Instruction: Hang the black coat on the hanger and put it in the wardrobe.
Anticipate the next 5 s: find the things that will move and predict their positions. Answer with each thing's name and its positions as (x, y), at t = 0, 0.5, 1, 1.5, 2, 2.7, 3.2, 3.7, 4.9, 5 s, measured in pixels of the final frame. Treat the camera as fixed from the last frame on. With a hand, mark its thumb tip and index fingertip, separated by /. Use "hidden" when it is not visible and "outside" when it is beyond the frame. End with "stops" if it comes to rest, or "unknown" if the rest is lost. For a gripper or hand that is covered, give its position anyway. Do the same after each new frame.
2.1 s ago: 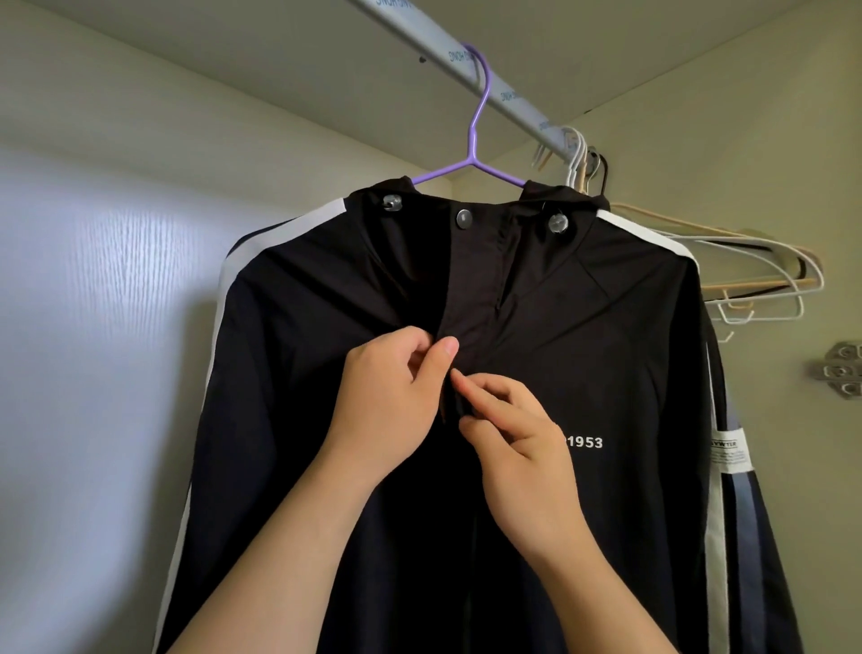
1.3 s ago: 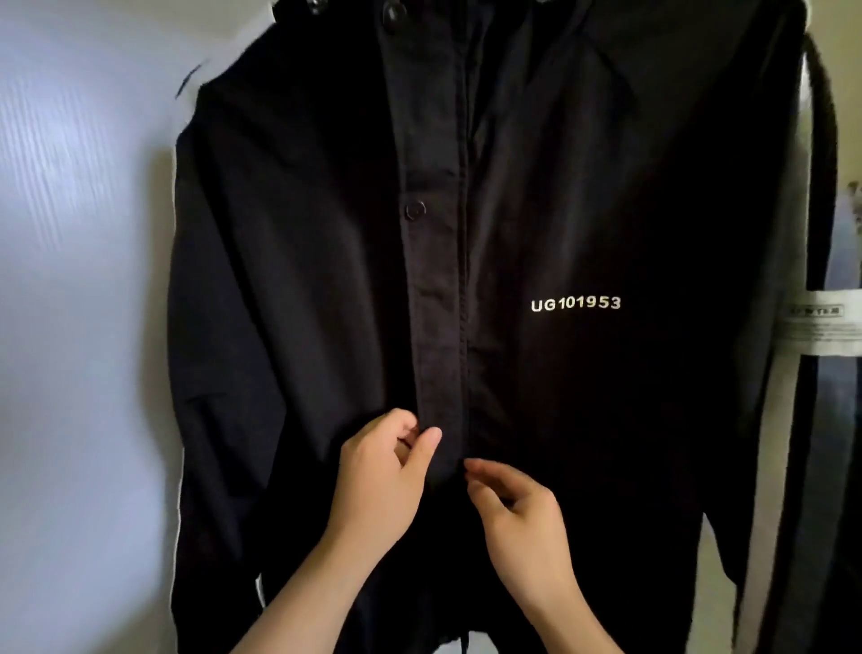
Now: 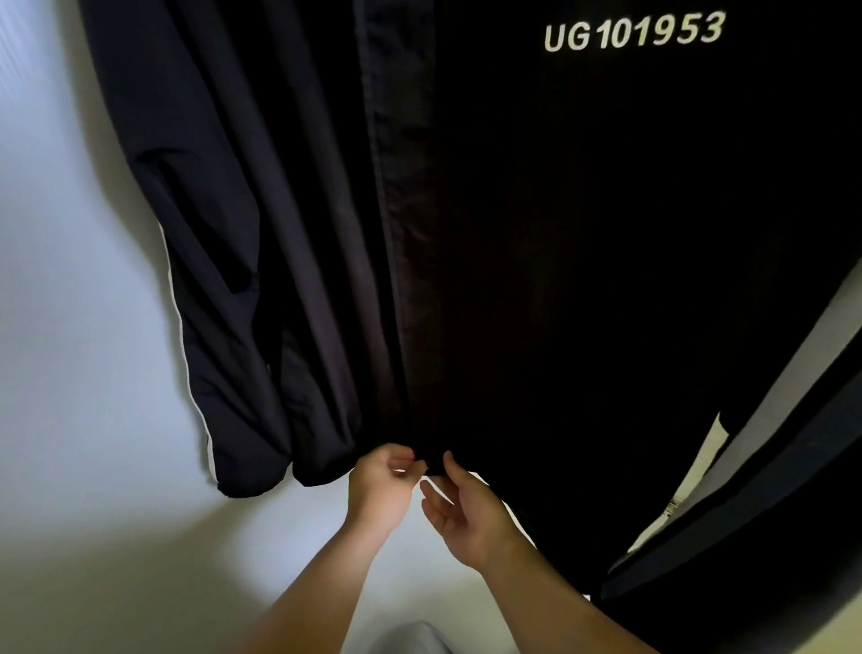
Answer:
black coat: (458, 216) (459, 227) (468, 228) (472, 228) (489, 162) (651, 56) outside hidden hidden hidden
left hand: (424, 464)/(418, 457) (421, 460)/(426, 463) (415, 453)/(410, 477) (424, 437)/(418, 463) (422, 221)/(421, 216) outside unknown
right hand: (437, 455)/(426, 462) (424, 462)/(422, 462) (435, 465)/(427, 469) (439, 463)/(428, 502) (501, 241)/(482, 246) unknown

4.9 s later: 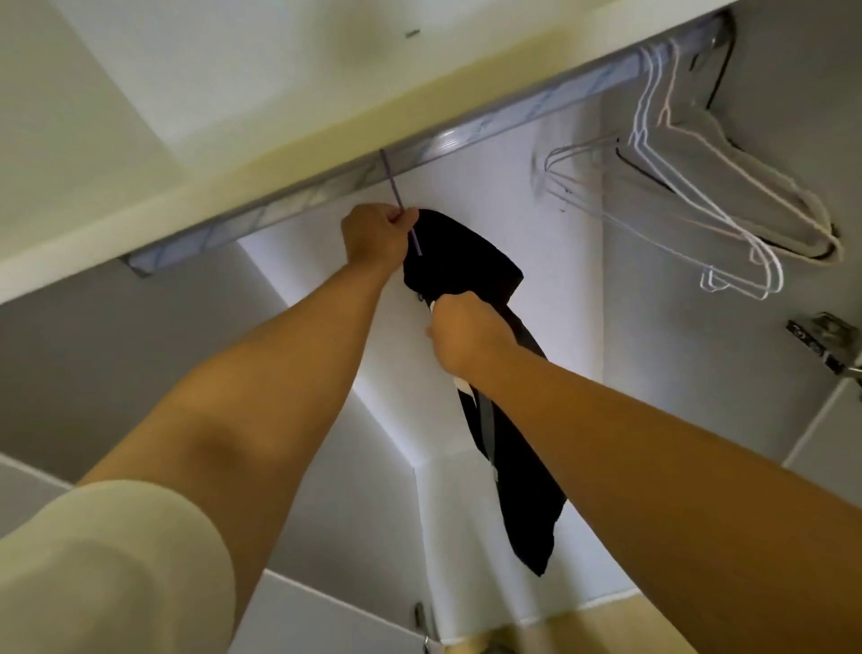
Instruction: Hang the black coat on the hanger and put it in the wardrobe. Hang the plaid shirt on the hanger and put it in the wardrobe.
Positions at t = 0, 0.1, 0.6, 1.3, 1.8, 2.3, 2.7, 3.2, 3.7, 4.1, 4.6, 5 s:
black coat: (501, 411) (474, 430) (326, 459) (265, 439) (384, 310) (384, 310) (384, 310) (384, 310) (384, 310) hidden hidden hidden
purple hanger: (408, 227) (375, 238) (225, 286) (178, 286) (214, 298) hidden hidden hidden hidden hidden hidden hidden
white wire hanger: (660, 209) (660, 209) (660, 209) (660, 209) (660, 209) (660, 209) (657, 201) (599, 214) (711, 374) outside hidden hidden
left hand: (412, 207)/(407, 225) (384, 221)/(381, 235) (248, 270)/(251, 287) (257, 291)/(255, 313) (569, 223)/(580, 245) (689, 181)/(684, 202) (682, 192)/(683, 200) (656, 188)/(658, 194) (718, 346)/(715, 352) outside unknown
right hand: (444, 334)/(445, 343) (409, 344)/(413, 349) (283, 393)/(285, 401) (273, 363)/(300, 401) (601, 287)/(580, 298) (806, 289)/(815, 274) (779, 277)/(765, 277) (806, 249)/(779, 252) outside outside unknown

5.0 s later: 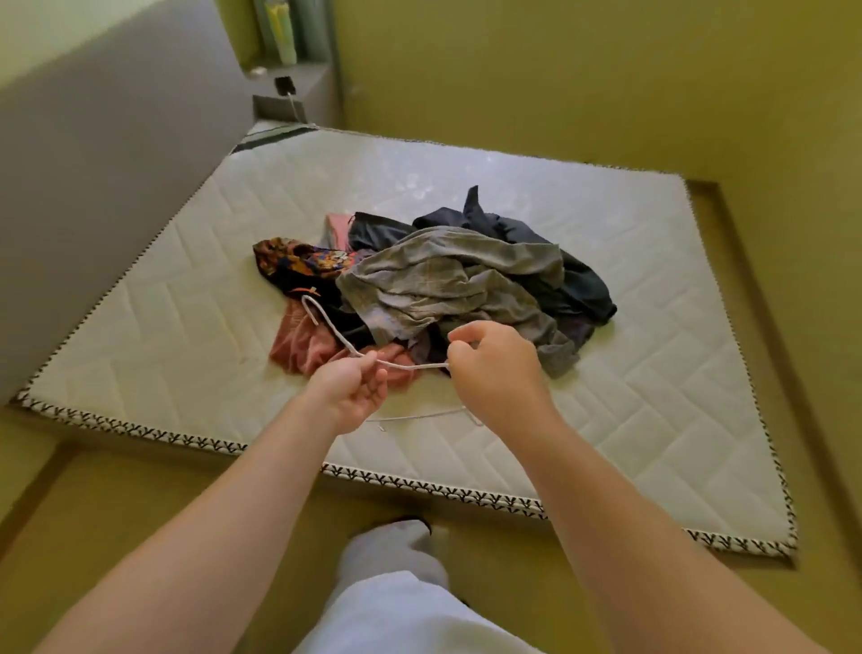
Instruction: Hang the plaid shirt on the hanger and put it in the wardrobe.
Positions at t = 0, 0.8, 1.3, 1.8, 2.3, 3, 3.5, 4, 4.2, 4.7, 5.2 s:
white wire hanger: (397, 382) (422, 289) (456, 299) (465, 282) (514, 183) (557, 214) (325, 328) outside outside outside outside
gray plaid shirt: (451, 283) (451, 283) (451, 285) (456, 275) (495, 245) (456, 278) (318, 415) outside outside outside outside
left hand: (375, 359)/(385, 359) (410, 303)/(412, 312) (396, 308)/(398, 310) (403, 280)/(408, 272) (460, 184)/(489, 154) (381, 233)/(395, 214) (250, 250)/(255, 272) outside outside outside outside
right hand: (460, 346)/(444, 332) (435, 269)/(423, 296) (460, 293)/(449, 310) (465, 276)/(454, 296) (491, 212)/(507, 197) (512, 182)/(512, 186) (284, 353)/(282, 311) outside outside outside outside

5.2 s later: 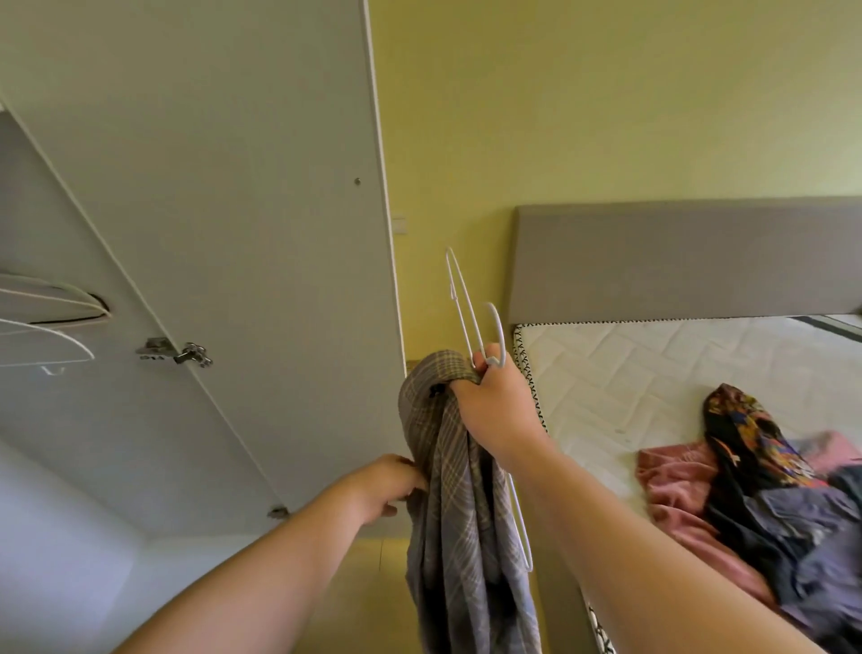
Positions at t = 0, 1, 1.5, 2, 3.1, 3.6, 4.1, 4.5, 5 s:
white wire hanger: (489, 398) (658, 507) (564, 496) (462, 462) (428, 445) (403, 430) (389, 445) (410, 482) (401, 488)
gray plaid shirt: (465, 512) (495, 489) (445, 527) (400, 506) (421, 502) (363, 469) (382, 486) (409, 510) (408, 495)
left hand: (426, 491)/(429, 482) (530, 385)/(527, 398) (417, 402)/(410, 416) (446, 421)/(437, 431) (441, 385)/(403, 399) (416, 362)/(370, 373) (410, 405)/(383, 386) (421, 447)/(428, 410) (408, 454)/(418, 424)
right hand: (461, 382)/(474, 377) (613, 424)/(630, 449) (549, 443)/(554, 477) (469, 409)/(486, 391) (449, 415)/(426, 407) (440, 441)/(456, 457) (421, 358)/(421, 373) (406, 359)/(410, 392) (412, 382)/(423, 377)

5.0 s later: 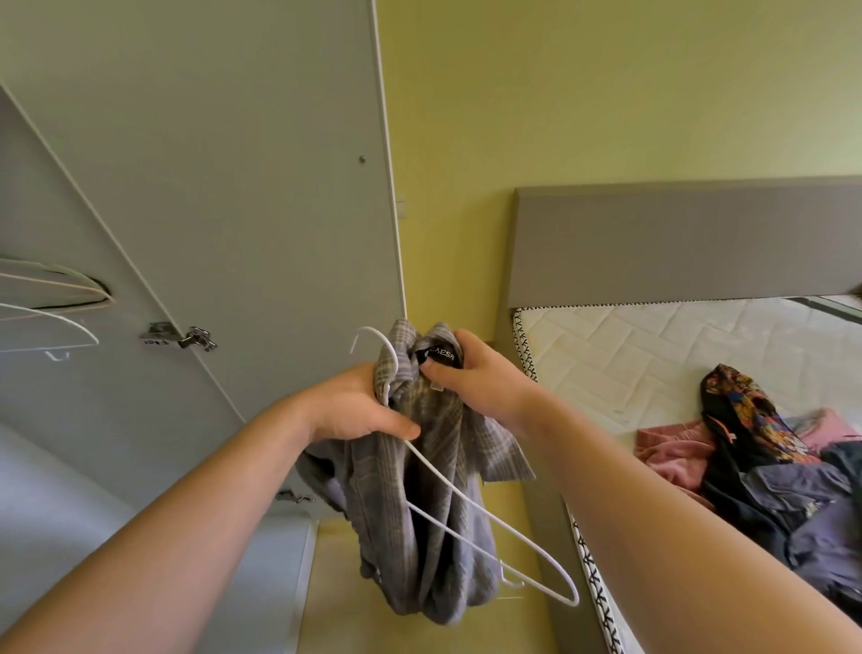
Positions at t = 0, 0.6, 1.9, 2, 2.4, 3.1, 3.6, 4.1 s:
white wire hanger: (411, 465) (402, 434) (351, 420) (351, 409) (321, 392) (258, 398) (96, 454) outside
gray plaid shirt: (418, 472) (396, 468) (373, 461) (372, 453) (344, 446) (350, 466) (248, 516) outside
left hand: (417, 432)/(425, 404) (411, 405)/(409, 386) (368, 386)/(349, 372) (360, 376)/(342, 368) (330, 371)/(323, 357) (239, 377)/(224, 398) (100, 486)/(34, 454) outside
right hand: (419, 362)/(429, 358) (460, 427)/(469, 419) (447, 348)/(455, 359) (430, 337)/(436, 350) (431, 393)/(401, 374) (336, 376)/(346, 395) (188, 415)/(209, 435) outside

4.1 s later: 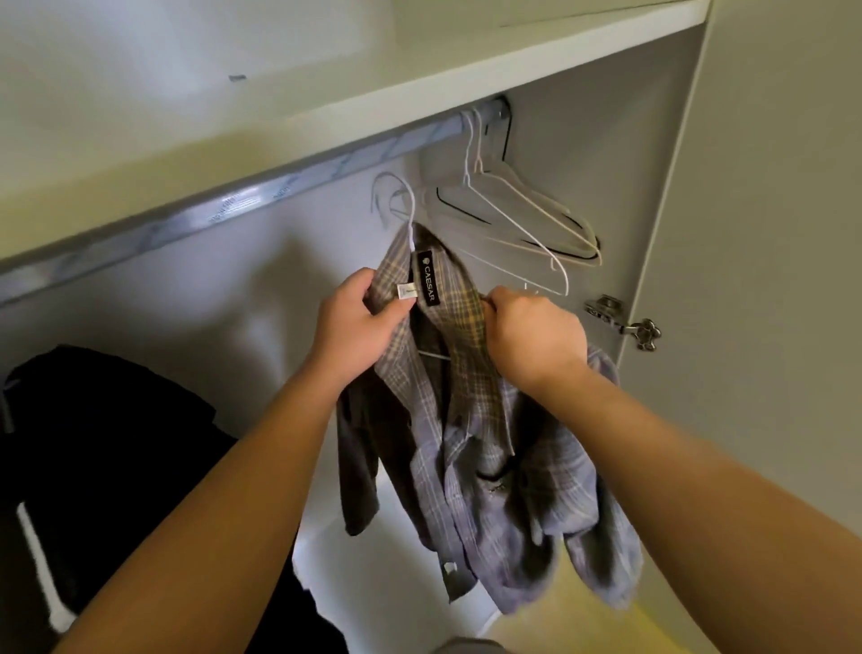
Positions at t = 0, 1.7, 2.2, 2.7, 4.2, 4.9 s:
white wire hanger: (420, 310) (346, 268) stops
gray plaid shirt: (465, 432) (377, 336) (369, 343) (368, 350) (379, 338) (365, 333)
left hand: (411, 297)/(393, 302) (339, 218)/(345, 222) (316, 234)/(321, 243) (306, 248)/(299, 255) (377, 374)/(358, 361) (289, 340)/(286, 335)
right hand: (497, 307)/(499, 319) (396, 206)/(390, 221) (348, 222)/(372, 236) (413, 274)/(408, 249) (425, 374)/(434, 375) (429, 374)/(438, 373)

